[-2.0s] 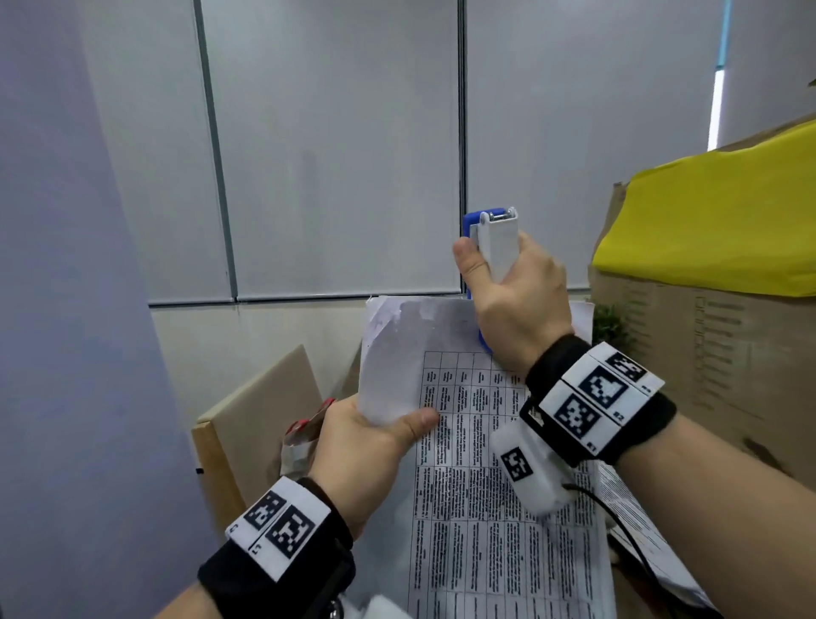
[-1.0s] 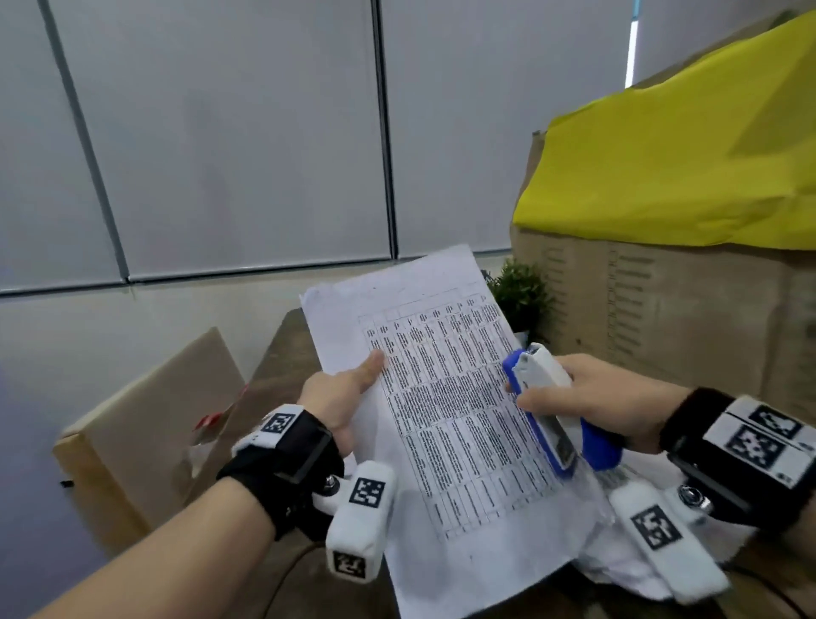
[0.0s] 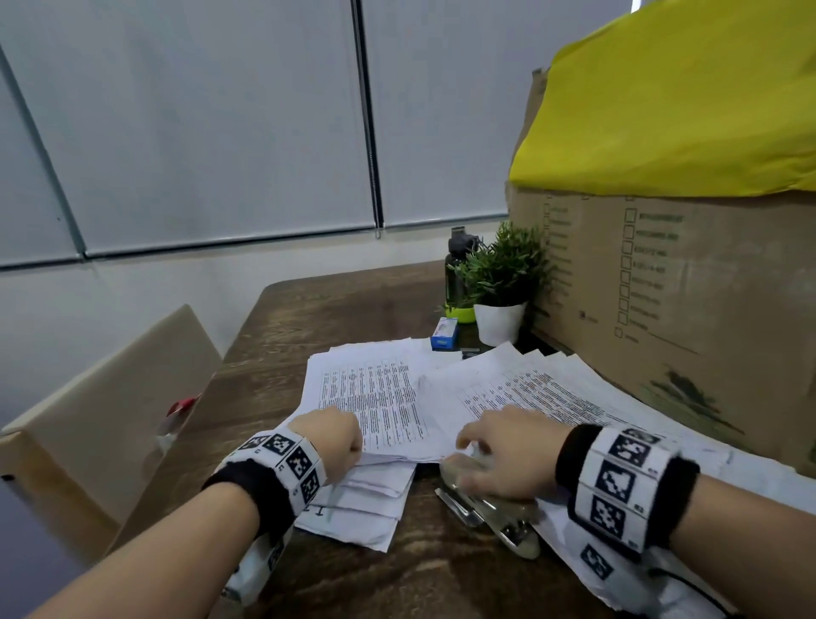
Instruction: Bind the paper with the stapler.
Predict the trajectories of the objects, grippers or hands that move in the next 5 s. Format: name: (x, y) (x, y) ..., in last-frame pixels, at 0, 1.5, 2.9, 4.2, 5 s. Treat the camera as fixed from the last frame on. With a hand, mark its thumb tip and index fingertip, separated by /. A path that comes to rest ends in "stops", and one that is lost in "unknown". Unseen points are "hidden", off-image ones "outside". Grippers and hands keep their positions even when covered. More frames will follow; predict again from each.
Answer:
blue and white stapler: hidden (547, 459) (572, 459) stops
beige stapler-style puncher: (491, 508) (488, 487) outside outside outside
printed paper set: (370, 402) (317, 560) outside outside outside
left hand: (345, 446)/(338, 465) outside outside outside outside
right hand: (455, 479)/(455, 441) (532, 461)/(528, 444) outside outside outside

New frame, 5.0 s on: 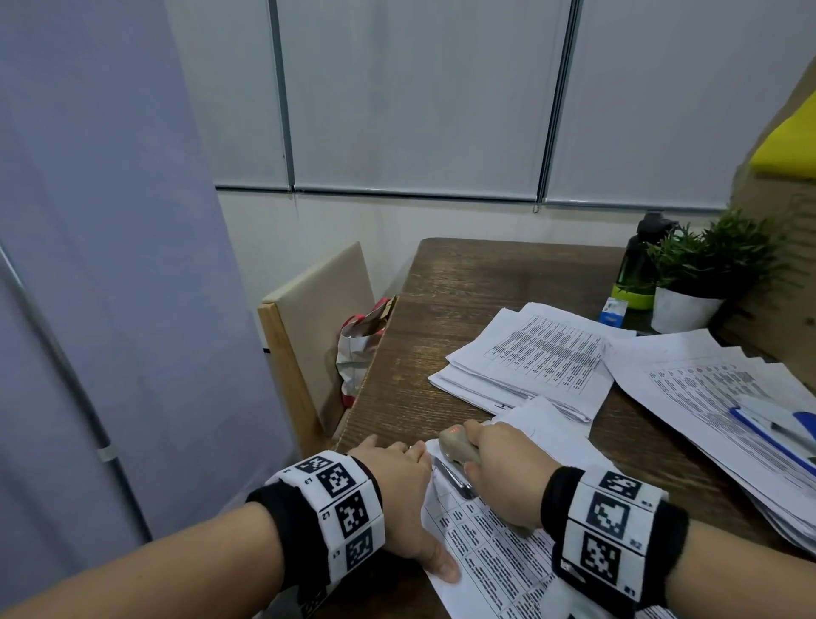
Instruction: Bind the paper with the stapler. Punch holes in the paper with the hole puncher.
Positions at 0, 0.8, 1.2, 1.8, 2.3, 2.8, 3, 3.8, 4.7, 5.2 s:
beige stapler-style puncher: (469, 463) (541, 465) (533, 458) (567, 461) (577, 462) (550, 433) (542, 430) (478, 395) (474, 438) (688, 460)
printed paper set: (523, 542) (545, 533) (546, 528) (539, 543) (552, 539) (545, 538) (552, 545) (493, 555) (493, 555) (531, 557)
left hand: (454, 568)/(432, 442) (488, 556)/(474, 447) (487, 560)/(479, 448) (512, 555)/(495, 451) (513, 568)/(529, 453) (513, 570)/(523, 462) (513, 568)/(523, 460) (465, 418)/(452, 397) (336, 427)/(329, 438) (426, 491)/(417, 453)
right hand: (470, 457)/(468, 462) (544, 464)/(527, 451) (536, 448)/(528, 447) (571, 455)/(567, 456) (584, 457)/(577, 458) (534, 426)/(547, 439) (534, 425)/(545, 436) (468, 407)/(473, 402) (489, 436)/(487, 450) (671, 447)/(688, 464)

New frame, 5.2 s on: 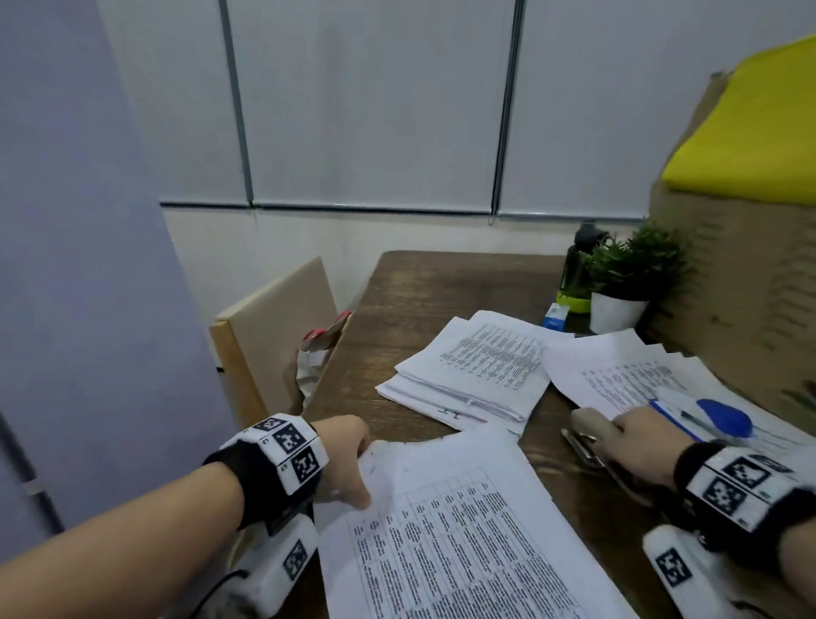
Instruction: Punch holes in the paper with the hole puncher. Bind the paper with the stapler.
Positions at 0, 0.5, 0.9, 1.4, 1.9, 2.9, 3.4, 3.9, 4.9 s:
blue and white stapler: (701, 419) (701, 419) (701, 419) (721, 341) (626, 310) (586, 385) (770, 112) (607, 104) (722, 350)
beige stapler-style puncher: (606, 449) (659, 459) (659, 459) (659, 459) (659, 459) hidden hidden hidden hidden
printed paper set: (459, 549) (505, 452) (527, 435) (527, 415) (512, 317) (492, 357) (498, 371) (528, 383) (630, 395)
left hand: (369, 496)/(363, 460) (459, 332)/(436, 315) (459, 369)/(461, 359) (465, 350)/(464, 344) (451, 216)/(437, 217) (423, 295)/(412, 276) (420, 294)/(427, 276) (456, 304)/(469, 276) (516, 329)/(506, 338)
right hand: (595, 439)/(610, 454) (557, 387)/(557, 369) (620, 336)/(626, 349) (709, 357)/(722, 349) (607, 353)/(571, 317) (554, 426)/(549, 380) (722, 92)/(727, 90) (570, 91)/(568, 132) (698, 345)/(736, 359)

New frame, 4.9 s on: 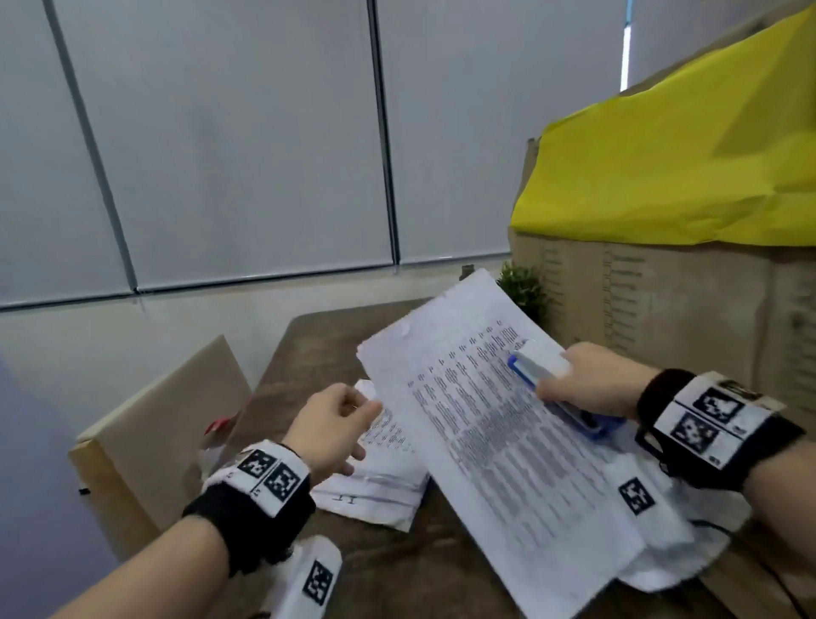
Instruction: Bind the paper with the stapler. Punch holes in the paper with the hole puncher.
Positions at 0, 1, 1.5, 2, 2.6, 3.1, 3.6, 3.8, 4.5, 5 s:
blue and white stapler: (558, 385) (544, 448) stops
beige stapler-style puncher: hidden (482, 488) (474, 475) (440, 558) outside outside outside outside outside (372, 610)
printed paper set: (504, 440) (578, 447) stops
printed paper set: (389, 440) (388, 425) (358, 502) (362, 601) outside outside outside outside outside outside
left hand: (378, 404)/(371, 415) (389, 464)/(375, 480) (366, 508)/(339, 539) outside outside outside/(369, 588) outside/(352, 616) outside/(309, 585) outside outside/(248, 595)
right hand: (536, 387)/(565, 395) (483, 484)/(490, 483) (490, 458)/(489, 463) (456, 512)/(464, 510) (436, 569)/(429, 551) (421, 577)/(420, 605) (393, 545)/(393, 553) (375, 567)/(374, 568) outside (448, 517)/(476, 541)

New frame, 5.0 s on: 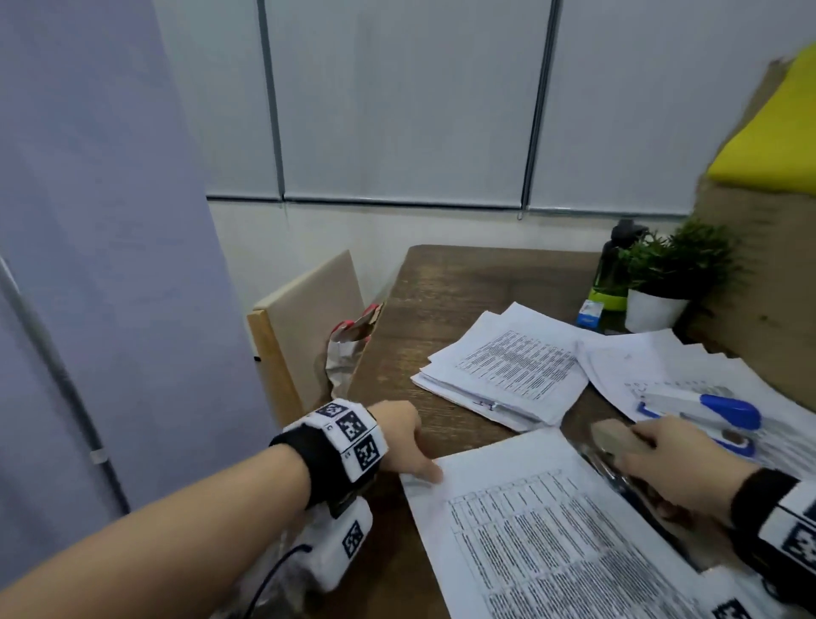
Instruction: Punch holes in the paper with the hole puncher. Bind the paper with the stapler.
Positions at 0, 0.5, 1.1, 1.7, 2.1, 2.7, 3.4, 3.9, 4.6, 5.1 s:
blue and white stapler: (701, 417) (686, 417) (731, 365) (671, 320) (632, 392) (768, 73) (734, 199) (790, 329) (760, 379) (678, 410)
beige stapler-style puncher: (631, 467) (769, 458) stops
printed paper set: (555, 549) (562, 532) (575, 517) (569, 358) (566, 350) (604, 356) (537, 388) (609, 368) (723, 420) (718, 416)
printed paper set: (510, 362) (510, 362) (510, 362) hidden hidden hidden hidden hidden (524, 361) (539, 353)
left hand: (443, 472)/(414, 448) (476, 488)/(459, 452) (489, 459)/(489, 438) (469, 268)/(461, 267) (478, 302)/(479, 279) (506, 288)/(523, 266) (455, 327)/(458, 330) (528, 319)/(523, 321) (534, 418)/(529, 388) (529, 377)/(513, 389)
right hand: (611, 441)/(634, 471) (685, 386)/(691, 375) (710, 386)/(696, 362) (661, 346)/(631, 308) (629, 409)/(607, 377) (727, 5)/(705, 78) (715, 142)/(700, 179) (757, 296)/(729, 316) (746, 384)/(776, 388) (630, 376)/(639, 369)

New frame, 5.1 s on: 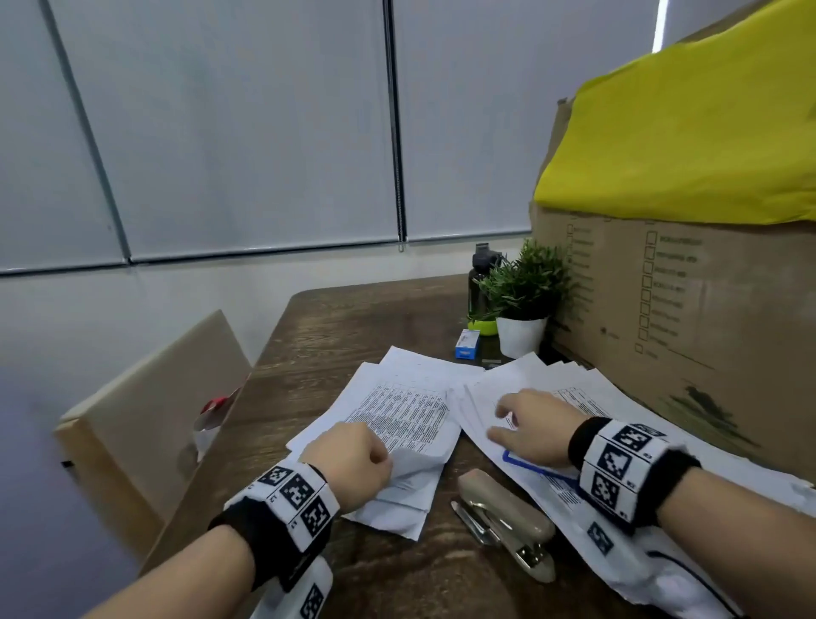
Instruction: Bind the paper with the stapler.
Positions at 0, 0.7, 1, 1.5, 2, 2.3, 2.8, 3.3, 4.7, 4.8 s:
blue and white stapler: (535, 459) (545, 469) (549, 473) stops
beige stapler-style puncher: (506, 521) (472, 499) outside (342, 617) (321, 561) (386, 589) (406, 573) (332, 587) (359, 600) (357, 599)
printed paper set: (395, 421) outside outside outside outside outside outside outside outside outside
left hand: (382, 459)/(364, 481) outside outside outside/(290, 615) outside outside/(222, 590) outside (296, 595)/(281, 556) (185, 576)/(178, 586) (188, 591)/(175, 588)
right hand: (484, 432)/(496, 417) (455, 480)/(463, 486) outside (337, 601)/outside (315, 533)/(313, 563) (359, 573)/(364, 565) (382, 557)/(385, 542) (306, 575)/(298, 540) (329, 587)/(324, 562) (326, 586)/(320, 555)

